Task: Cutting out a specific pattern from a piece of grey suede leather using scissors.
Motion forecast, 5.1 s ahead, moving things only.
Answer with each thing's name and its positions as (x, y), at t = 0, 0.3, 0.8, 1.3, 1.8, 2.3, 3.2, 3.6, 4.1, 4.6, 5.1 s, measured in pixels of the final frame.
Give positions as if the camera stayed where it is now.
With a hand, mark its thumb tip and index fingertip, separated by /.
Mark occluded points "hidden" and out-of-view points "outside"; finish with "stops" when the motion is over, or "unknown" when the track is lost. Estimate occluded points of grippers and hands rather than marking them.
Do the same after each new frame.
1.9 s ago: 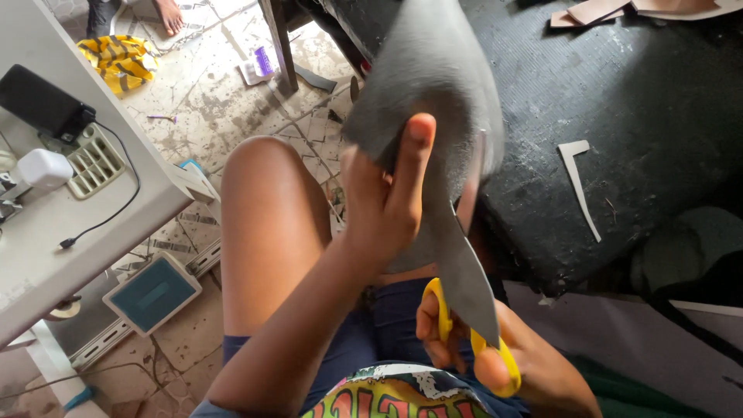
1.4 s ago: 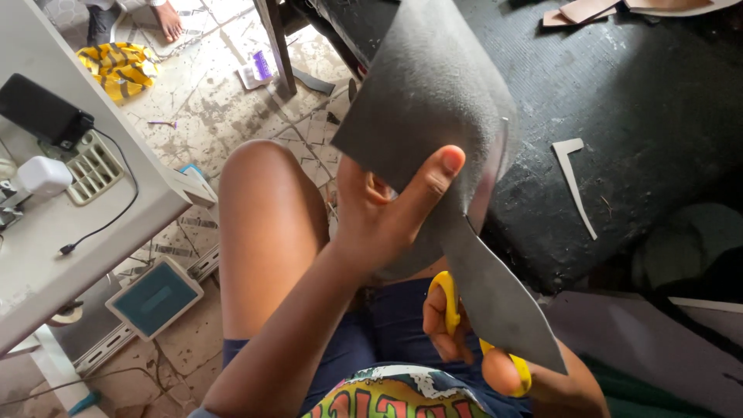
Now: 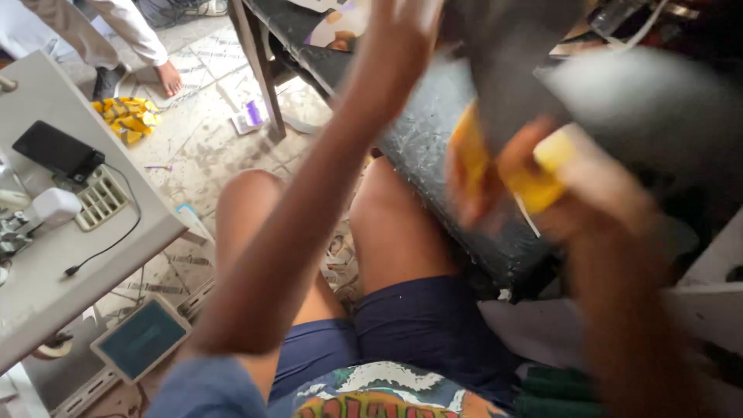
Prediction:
grey suede leather piece: hidden (449, 147) (418, 156) (387, 155) (389, 155) (385, 156) (392, 151) (393, 153) stops
yellow-handled scissors: (505, 157) (435, 220) (429, 235) (416, 233) (422, 242) (426, 253) (427, 259) (425, 255) (419, 258) stops
right hand: (514, 157)/(453, 202) (463, 231)/(415, 268) (439, 253)/(408, 261) (436, 268)/(393, 274) (452, 274)/(401, 270) (457, 280)/(420, 296) (450, 284)/(414, 291) (448, 277)/(414, 296) (441, 274)/(405, 296) (442, 280)/(406, 302) (434, 275)/(406, 300)

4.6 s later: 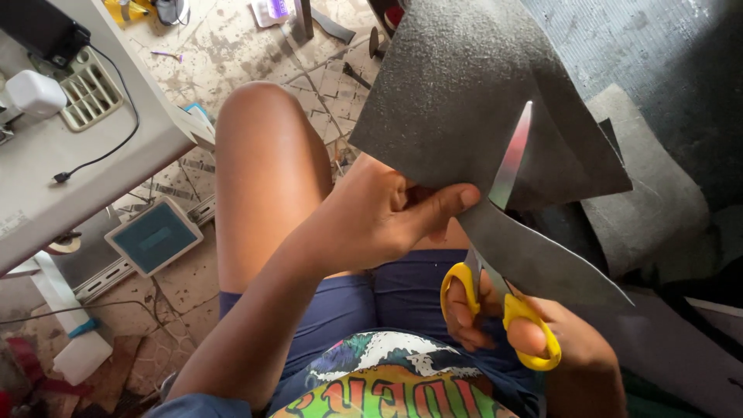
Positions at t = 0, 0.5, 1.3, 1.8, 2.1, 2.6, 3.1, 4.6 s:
left hand: (472, 201)/(460, 201) (478, 206)/(458, 217) (478, 202)/(462, 212) (478, 200)/(464, 216) (478, 200)/(469, 208) (478, 201)/(463, 219) (495, 203)/(482, 212) (474, 170)/(474, 139)
right hand: (537, 317)/(459, 314) (528, 308)/(463, 315) (510, 305)/(465, 321) (492, 291)/(465, 321) (489, 289)/(465, 322) (489, 286)/(463, 319) (522, 282)/(447, 308) (486, 261)/(450, 287)

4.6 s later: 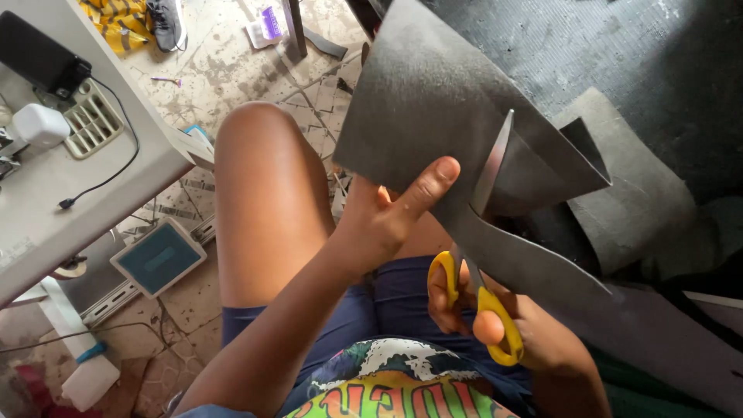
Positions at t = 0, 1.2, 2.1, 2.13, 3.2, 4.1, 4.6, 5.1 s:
grey suede leather piece: (455, 130) (453, 151) (451, 142) (451, 143) (445, 147) stops
yellow-handled scissors: (470, 265) (485, 257) (482, 251) (483, 251) (475, 245) stops
left hand: (448, 176)/(449, 146) (447, 181)/(459, 205) (454, 199)/(463, 202) (454, 199)/(463, 202) (450, 195)/(457, 215) (449, 195)/(458, 213) (449, 195)/(458, 206) (455, 230)/(455, 188)
right hand: (470, 263)/(439, 291) (540, 326)/(436, 297) (506, 265)/(450, 305) (506, 266)/(449, 305) (482, 292)/(446, 307) (487, 274)/(450, 307) (485, 285)/(454, 307) (496, 276)/(447, 310)

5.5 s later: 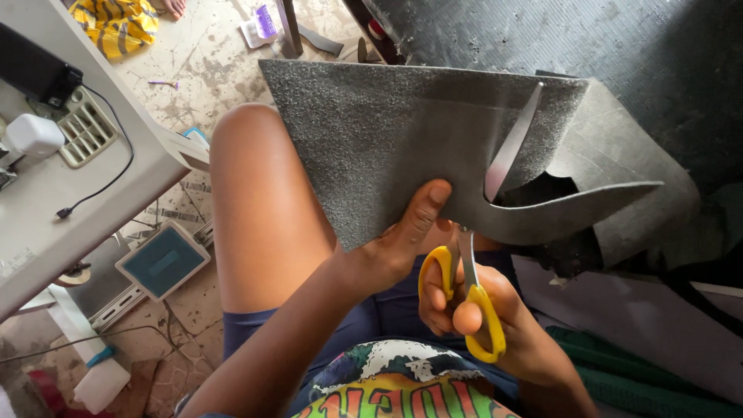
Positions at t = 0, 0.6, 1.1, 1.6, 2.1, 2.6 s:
grey suede leather piece: (439, 146) (444, 147) (446, 152) (446, 156) (446, 158) (445, 163)
left hand: (448, 208)/(449, 191) (436, 187)/(446, 204) (446, 196)/(452, 214) (449, 198)/(459, 209) (445, 201)/(457, 215) (450, 204)/(457, 220)
right hand: (484, 281)/(440, 305) (486, 317)/(422, 286) (476, 298)/(432, 292) (476, 283)/(436, 293) (454, 300)/(434, 301) (440, 309)/(436, 302)

